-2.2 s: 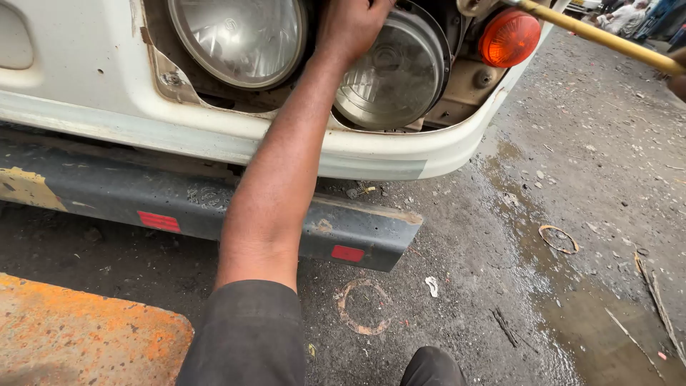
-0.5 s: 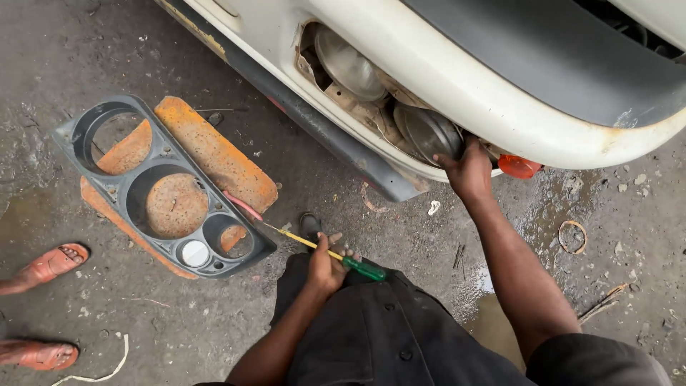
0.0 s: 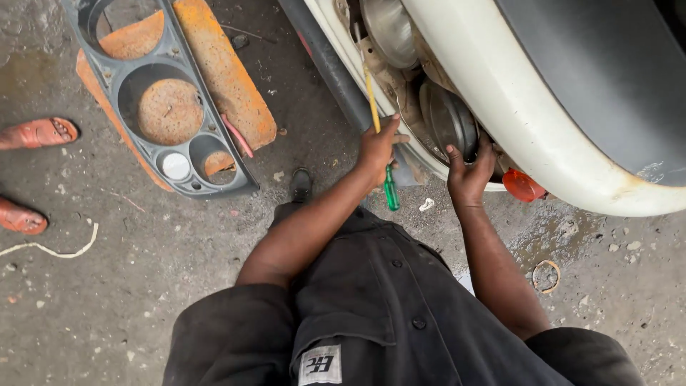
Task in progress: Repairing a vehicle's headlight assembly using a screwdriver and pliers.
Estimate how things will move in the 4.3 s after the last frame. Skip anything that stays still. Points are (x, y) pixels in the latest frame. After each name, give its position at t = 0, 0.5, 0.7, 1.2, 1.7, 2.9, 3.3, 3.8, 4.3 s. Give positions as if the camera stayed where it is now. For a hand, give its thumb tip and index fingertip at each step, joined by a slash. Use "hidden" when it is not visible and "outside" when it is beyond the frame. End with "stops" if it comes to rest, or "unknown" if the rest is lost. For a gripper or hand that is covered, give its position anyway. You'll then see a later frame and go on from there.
round headlight unit: (447, 121) (467, 81) (474, 81) (472, 76) (463, 102) (484, 132) (489, 127) (459, 125) (464, 138)
yellow screwdriver with green handle: (378, 129) (427, 79) (435, 74) (431, 68) (414, 100) (457, 116) (469, 112) (438, 106) (442, 115)
round rubber dust cap: hidden hidden hidden hidden (488, 82) (499, 122) (507, 121) (478, 119) (482, 132)
left hand: (397, 116)/(396, 119) (437, 63)/(433, 66) (441, 56)/(452, 76) (442, 56)/(443, 54) (425, 92)/(428, 104) (477, 122)/(447, 111) (477, 114)/(451, 102) (453, 107)/(428, 95) (452, 120)/(432, 114)
right hand: (447, 145)/(481, 128) (493, 105)/(493, 89) (502, 108)/(499, 90) (497, 112)/(500, 92) (482, 140)/(484, 125) (512, 118)/(514, 108) (524, 113)/(532, 102) (500, 116)/(509, 109) (514, 127)/(505, 116)

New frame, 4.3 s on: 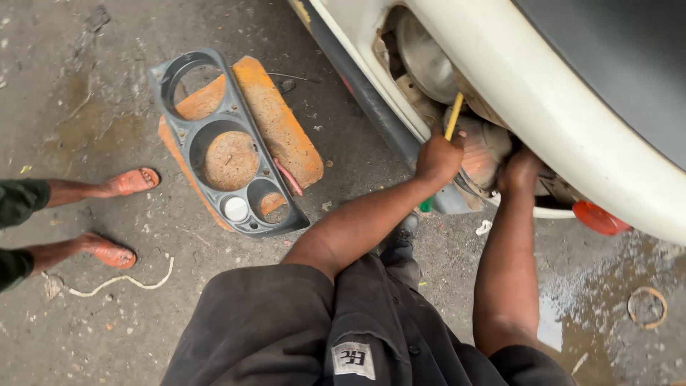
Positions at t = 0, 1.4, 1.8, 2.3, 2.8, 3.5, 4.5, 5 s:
round headlight unit: (478, 150) (400, 228) (360, 239) (281, 235) (261, 206) (330, 185) (395, 191) (393, 186)
yellow screwdriver with green handle: (450, 129) (358, 203) (308, 239) (232, 256) (213, 223) (261, 170) (343, 163) (340, 162)
round rubber dust cap: (498, 143) (422, 226) (422, 193) (337, 146) (321, 142) hidden hidden hidden
headlight bulb: hidden hidden (372, 227) (288, 228) (269, 198) (338, 181) (389, 198) (388, 190)
left hand: (461, 134)/(439, 127) (375, 216)/(368, 210) (332, 242)/(328, 238) (251, 248)/(250, 238) (232, 217)/(233, 210) (286, 186)/(291, 174) (370, 193)/(349, 163) (365, 183)/(344, 158)
right hand: (535, 134)/(524, 120) (413, 256)/(415, 207) (406, 209)/(417, 180) (330, 156)/(342, 128) (322, 152)/(324, 128) (347, 167)/(360, 138) (416, 195)/(442, 156) (415, 185)/(438, 150)

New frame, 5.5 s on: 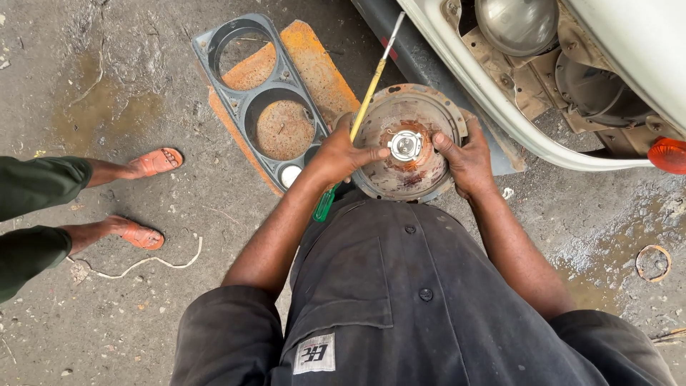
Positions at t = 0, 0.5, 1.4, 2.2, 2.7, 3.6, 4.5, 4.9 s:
round headlight unit: (408, 143) (407, 145) (398, 146) (405, 150) (403, 155) (398, 160) stops
yellow screwdriver with green handle: (360, 116) (358, 117) (433, 131) (431, 133) (424, 147) (409, 106) (284, 121) (256, 112)
headlight bulb: (405, 145) (403, 145) (416, 146) (413, 148) (404, 146) (389, 140) (309, 99) (290, 119)
left hand: (387, 152)/(355, 113) (391, 153)/(350, 119) (429, 157)/(422, 130) (409, 156)/(408, 129) (410, 157)/(412, 140) (384, 125)/(377, 121) (289, 113)/(302, 112) (272, 115)/(273, 119)
right hand: (434, 137)/(449, 111) (431, 137)/(449, 111) (433, 138)/(437, 117) (449, 148)/(447, 121) (426, 146)/(443, 127) (437, 136)/(439, 129) (438, 138)/(441, 130) (434, 143)/(436, 137)

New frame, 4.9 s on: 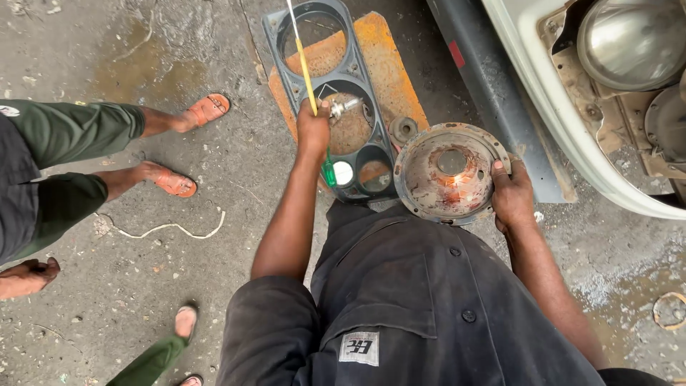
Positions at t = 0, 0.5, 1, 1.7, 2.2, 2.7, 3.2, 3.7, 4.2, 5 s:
round headlight unit: (451, 174) (441, 179) (446, 174) (444, 171) (471, 169) (464, 177) (432, 173) (411, 123) (442, 118) (438, 114)
yellow screwdriver with green handle: (311, 96) (316, 109) (322, 111) (395, 126) (394, 149) (390, 173) (373, 173) (343, 138) (353, 131) (337, 106)
headlight bulb: (342, 108) (336, 119) (340, 120) (361, 139) (361, 139) (361, 139) (361, 139) (358, 141) (352, 132) (342, 116)
left hand: (327, 102)/(326, 106) (329, 112)/(320, 110) (333, 119)/(325, 124) (414, 165)/(407, 123) (424, 154)/(420, 155) (410, 166)/(415, 171) (387, 171)/(391, 172) (356, 139)/(355, 133) (345, 141)/(345, 135) (346, 125)/(329, 119)
right hand: (498, 162)/(497, 155) (485, 174)/(489, 167) (489, 168)/(488, 164) (468, 179)/(450, 178) (526, 149)/(502, 147) (517, 152)/(496, 153) (475, 147)/(464, 153) (457, 102)/(446, 101) (495, 119)/(484, 114) (488, 116)/(477, 115)

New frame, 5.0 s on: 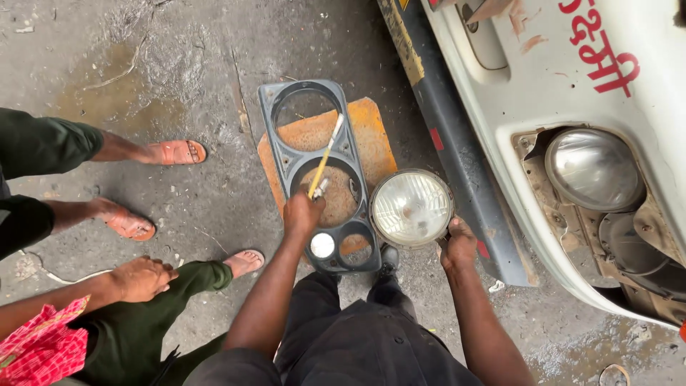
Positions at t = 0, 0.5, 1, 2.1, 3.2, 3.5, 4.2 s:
round headlight unit: (412, 208) (414, 211) (420, 220) (391, 185) (520, 257) stops
yellow screwdriver with green handle: (317, 180) (317, 16) hidden (274, 165) (251, 159) (299, 185) (351, 179)
headlight bulb: (320, 190) (352, 21) hidden hidden hidden hidden outside
left hand: (323, 200)/(307, 190) (352, 52)/(328, 9) unknown
right hand: (456, 218)/(446, 213) (451, 219)/(443, 215) (447, 229)/(439, 222) (415, 180)/(404, 176) (357, 223)/(351, 217) (350, 218)/(348, 209) (422, 253)/(414, 249)

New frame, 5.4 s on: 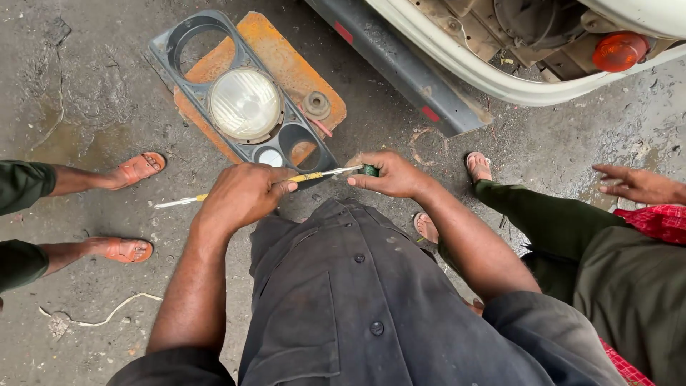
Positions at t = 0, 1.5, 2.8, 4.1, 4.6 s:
round headlight unit: (244, 104) (244, 104) (253, 120) (248, 98) (252, 97)
yellow screwdriver with green handle: (292, 180) (276, 117) (218, 107) (213, 126) (217, 129)
left hand: (295, 186)/(294, 177) (262, 157)/(260, 144) (231, 150)/(227, 149) (184, 172)/(176, 163) (192, 171)/(184, 167)
right hand: (350, 184)/(347, 173) (260, 148)/(254, 150) (284, 106)/(281, 106) (271, 87)/(273, 81) (274, 87)/(275, 80)

